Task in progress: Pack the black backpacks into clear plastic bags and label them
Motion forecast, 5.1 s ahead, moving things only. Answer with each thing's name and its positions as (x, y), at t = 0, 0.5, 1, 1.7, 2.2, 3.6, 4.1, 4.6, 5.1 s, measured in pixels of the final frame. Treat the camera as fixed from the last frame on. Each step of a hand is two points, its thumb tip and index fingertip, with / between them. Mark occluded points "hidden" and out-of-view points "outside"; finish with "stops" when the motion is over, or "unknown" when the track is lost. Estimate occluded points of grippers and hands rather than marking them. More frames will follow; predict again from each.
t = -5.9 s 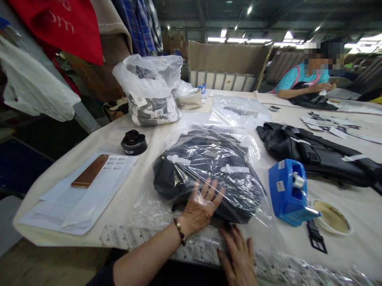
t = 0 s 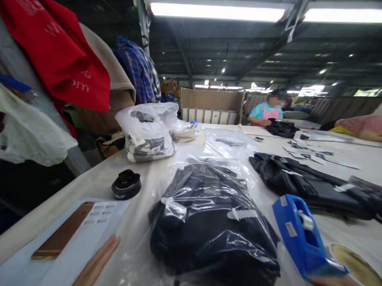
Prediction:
black backpack in clear plastic bag: (212, 226) (207, 215) (205, 215) (205, 214) (205, 209) (202, 210) stops

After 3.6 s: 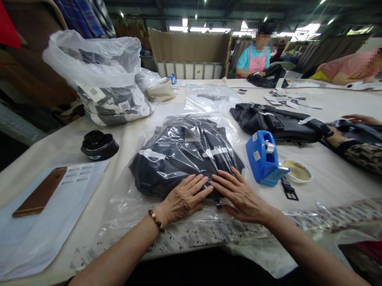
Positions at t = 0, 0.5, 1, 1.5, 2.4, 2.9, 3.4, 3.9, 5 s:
left hand: (204, 204)/(211, 188) (206, 209)/(211, 187) (205, 201)/(209, 192) (217, 214)/(211, 194) (211, 203)/(212, 199) (214, 201)/(211, 194) (218, 207)/(213, 190) (219, 203)/(213, 190) (216, 202)/(214, 190)
right hand: (227, 204)/(211, 185) (222, 198)/(211, 183) (228, 197)/(210, 183) (229, 202)/(211, 184) (220, 200)/(211, 184) (223, 197)/(211, 185) (232, 201)/(218, 190) (238, 225)/(228, 217) (230, 223)/(220, 219)

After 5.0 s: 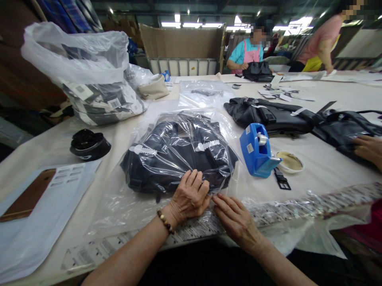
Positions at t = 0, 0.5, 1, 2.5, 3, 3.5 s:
left hand: (209, 195)/(207, 184) (206, 193)/(207, 189) (210, 202)/(212, 201) (213, 193)/(213, 187) stops
right hand: (223, 214)/(214, 211) (219, 211)/(213, 209) (221, 211)/(213, 208) (259, 194)/(256, 188) (255, 208)/(254, 199) (228, 205)/(223, 196)

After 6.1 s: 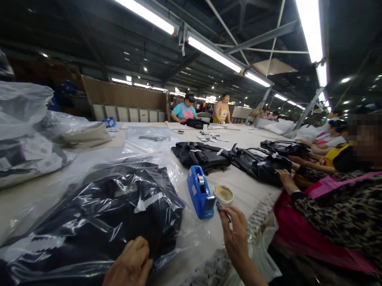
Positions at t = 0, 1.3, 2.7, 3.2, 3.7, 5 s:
black backpack in clear plastic bag: (104, 221) (97, 240) (99, 233) stops
right hand: (222, 213)/(222, 209) (211, 209)/(211, 214) (160, 251)/(158, 262) unknown

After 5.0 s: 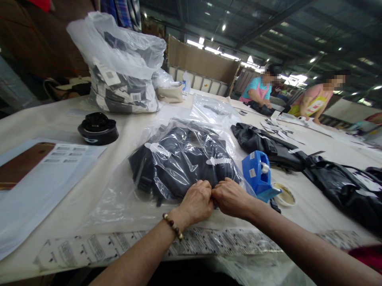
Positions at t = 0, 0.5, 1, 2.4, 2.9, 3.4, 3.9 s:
black backpack in clear plastic bag: (182, 163) (182, 163) (182, 163) (185, 165) (193, 166) stops
left hand: (209, 199)/(210, 202) (208, 201)/(210, 202) (208, 200)/(210, 201) (206, 197)/(208, 202) (160, 223)/(165, 198) (144, 206)/(150, 203) (152, 201)/(142, 208)

